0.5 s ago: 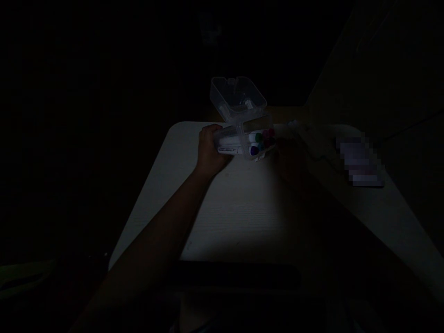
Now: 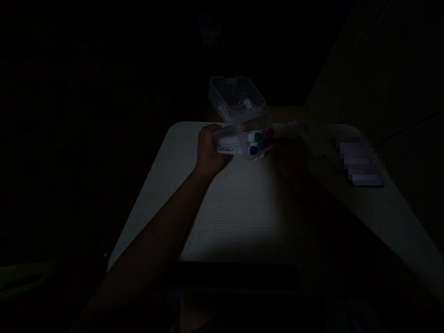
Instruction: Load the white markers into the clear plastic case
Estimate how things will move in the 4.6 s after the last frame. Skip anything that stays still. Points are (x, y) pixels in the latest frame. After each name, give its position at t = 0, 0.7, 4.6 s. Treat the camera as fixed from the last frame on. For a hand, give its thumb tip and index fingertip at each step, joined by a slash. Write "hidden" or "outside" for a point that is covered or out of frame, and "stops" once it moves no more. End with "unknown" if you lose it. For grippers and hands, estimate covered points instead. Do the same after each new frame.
right hand: (275, 148)/(273, 144) (276, 148)/(271, 138) (276, 132)/(264, 140)

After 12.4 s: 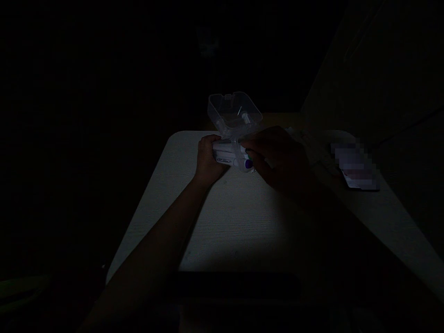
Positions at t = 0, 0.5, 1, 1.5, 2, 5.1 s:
right hand: (250, 152)/(235, 148) (247, 156)/(235, 148) (255, 155)/(236, 148) (252, 159)/(233, 150) (248, 155)/(235, 152) (257, 149)/(239, 136)

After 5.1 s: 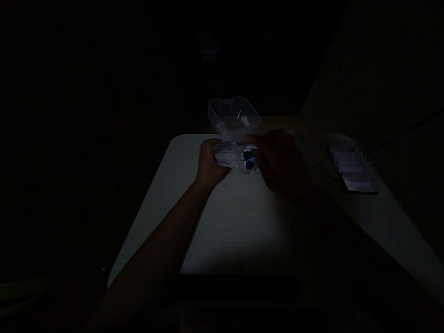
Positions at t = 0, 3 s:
right hand: (257, 153)/(240, 140) (294, 132)/(279, 128)

